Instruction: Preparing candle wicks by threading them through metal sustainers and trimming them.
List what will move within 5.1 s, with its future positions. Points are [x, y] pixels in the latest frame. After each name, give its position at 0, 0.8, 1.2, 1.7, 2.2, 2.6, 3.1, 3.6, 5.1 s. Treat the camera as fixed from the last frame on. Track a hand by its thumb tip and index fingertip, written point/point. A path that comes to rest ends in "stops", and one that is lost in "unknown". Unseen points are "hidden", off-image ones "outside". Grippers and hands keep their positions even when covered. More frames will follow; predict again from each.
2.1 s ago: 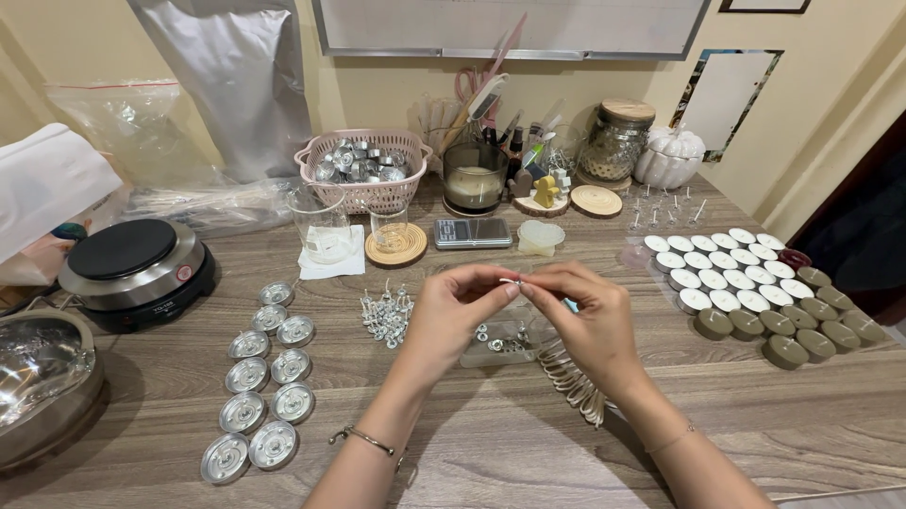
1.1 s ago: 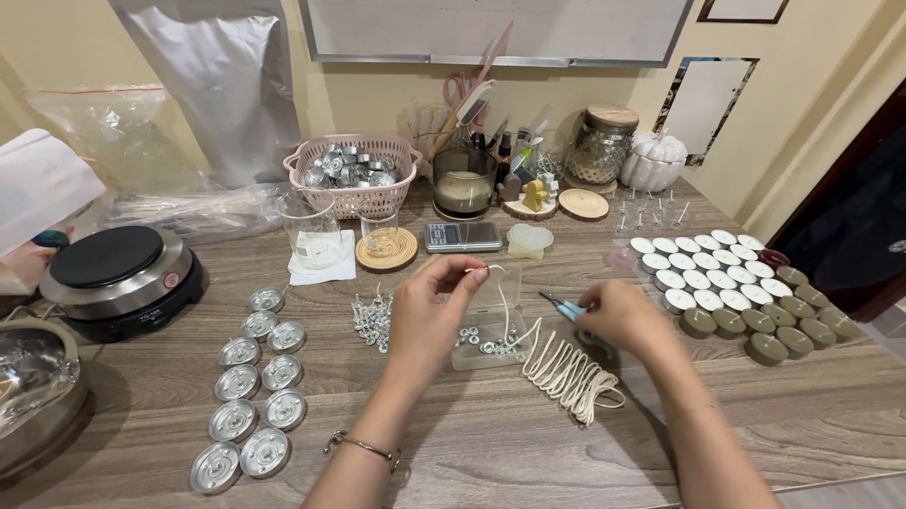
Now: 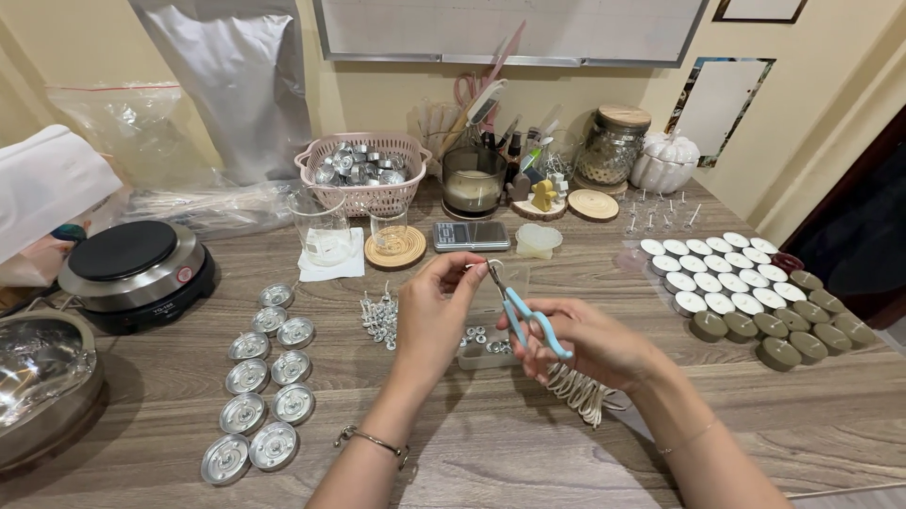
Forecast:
light blue handled cutters: [518, 308] [521, 312] [573, 273] [604, 307] [547, 346] stops
left hand: [483, 269]/[484, 267] [488, 278]/[485, 274] [423, 278]/[415, 276] [421, 294]/[410, 289] [488, 324]/[481, 328] [514, 317]/[510, 306] [524, 308]/[522, 298] [548, 316]/[554, 298] [506, 287]/[506, 286]
right hand: [530, 326]/[500, 324] [530, 323]/[502, 324] [569, 288]/[571, 265] [606, 319]/[607, 309] [586, 281]/[596, 322] [569, 319]/[567, 321] [570, 298]/[567, 297] [579, 278]/[579, 266] [520, 297]/[515, 292]

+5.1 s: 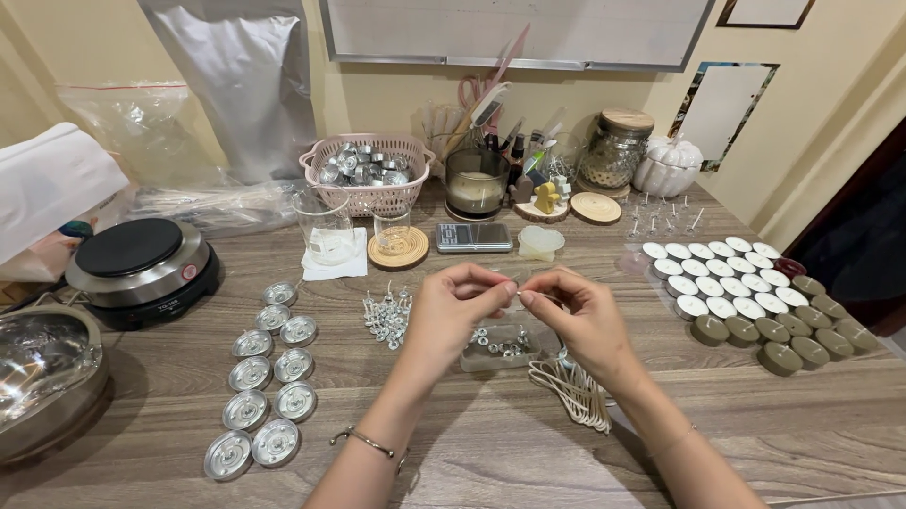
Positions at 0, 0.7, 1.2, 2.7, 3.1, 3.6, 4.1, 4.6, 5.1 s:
light blue handled cutters: [554, 349] [554, 349] [554, 349] [554, 349] [554, 349] [565, 342] [597, 269] [528, 309] [534, 315]
small metal wick sustainer: [515, 291] [520, 287] [520, 284] [526, 285] [524, 290] [507, 280] [500, 275] [500, 265] [497, 268]
left hand: [509, 289]/[509, 287] [517, 291]/[517, 284] [512, 290]/[519, 277] [523, 295]/[524, 278] [518, 298]/[516, 291] [502, 286]/[502, 282] [496, 281]/[494, 277] [492, 274]/[492, 266] [492, 277]/[493, 269]
right hand: [524, 299]/[519, 294] [527, 295]/[527, 292] [531, 290]/[525, 286] [534, 292]/[527, 291] [541, 288]/[530, 290] [571, 356]/[579, 335] [585, 276]/[568, 257] [526, 319]/[501, 320] [526, 325]/[502, 323]

